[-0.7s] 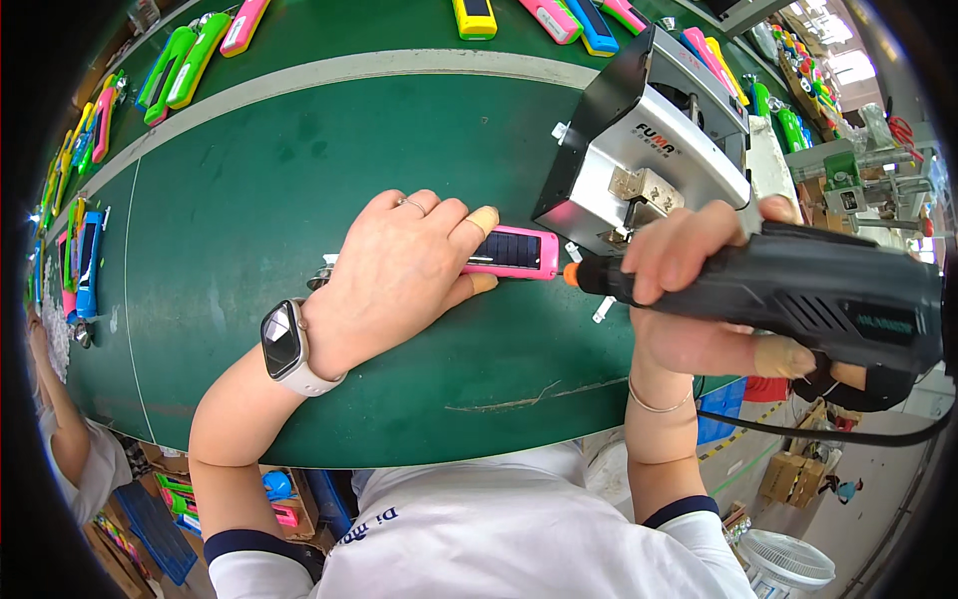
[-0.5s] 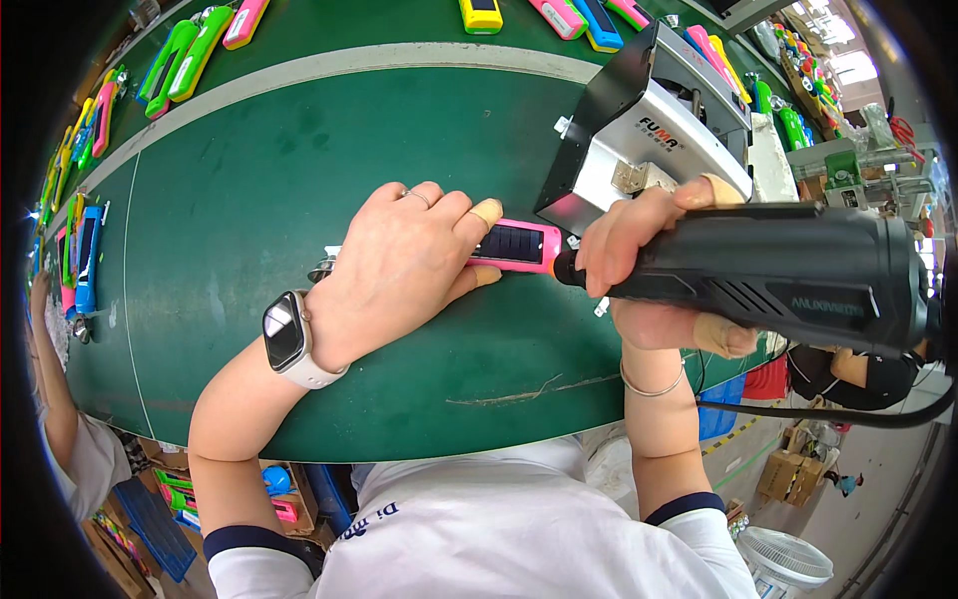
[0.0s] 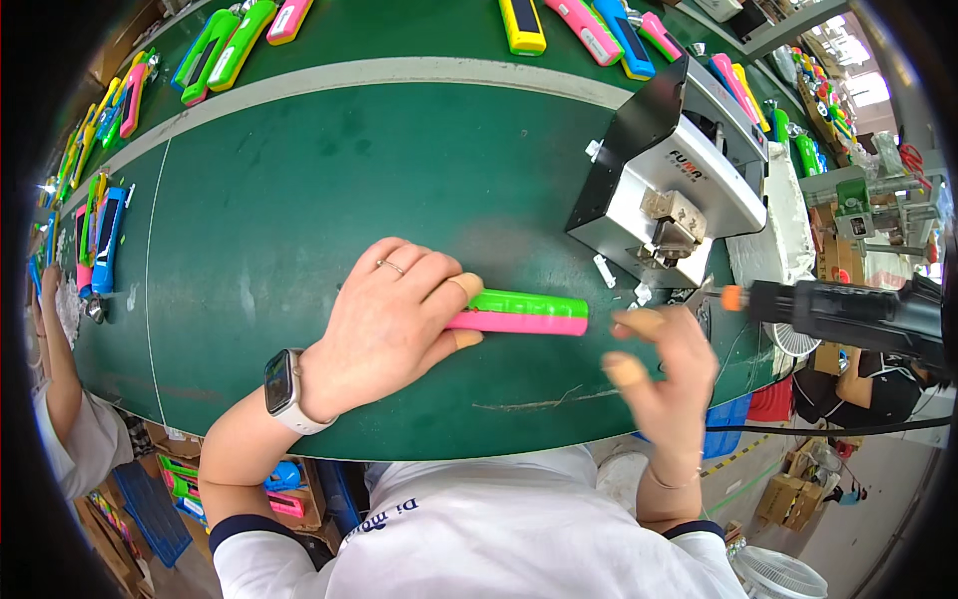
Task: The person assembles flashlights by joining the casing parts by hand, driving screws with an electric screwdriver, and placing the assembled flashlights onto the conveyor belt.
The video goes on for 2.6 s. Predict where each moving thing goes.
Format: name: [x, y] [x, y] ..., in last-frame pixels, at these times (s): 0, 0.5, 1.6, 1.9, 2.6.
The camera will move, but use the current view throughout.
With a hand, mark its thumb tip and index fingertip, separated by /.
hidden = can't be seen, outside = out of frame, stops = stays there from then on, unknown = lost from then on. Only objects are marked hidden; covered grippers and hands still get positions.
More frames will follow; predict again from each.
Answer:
pink and green flashlight: [479, 311] [476, 311] [434, 258] [434, 175] [468, 32]
black electric screwdriver: [846, 314] [846, 314] [846, 314] [846, 314] [834, 225]
yellow and green flashlight: [241, 45] [241, 45] [241, 45] [241, 45] [245, 9]
left hand: [460, 339]/[467, 287] [463, 339]/[468, 294] [453, 298]/[477, 256] [411, 160]/[460, 135] [250, 51]/[221, 43]
right hand: [591, 371]/[618, 318] [500, 331]/[519, 293] [466, 309]/[488, 281] [726, 368]/[802, 371] [824, 236]/[832, 217]

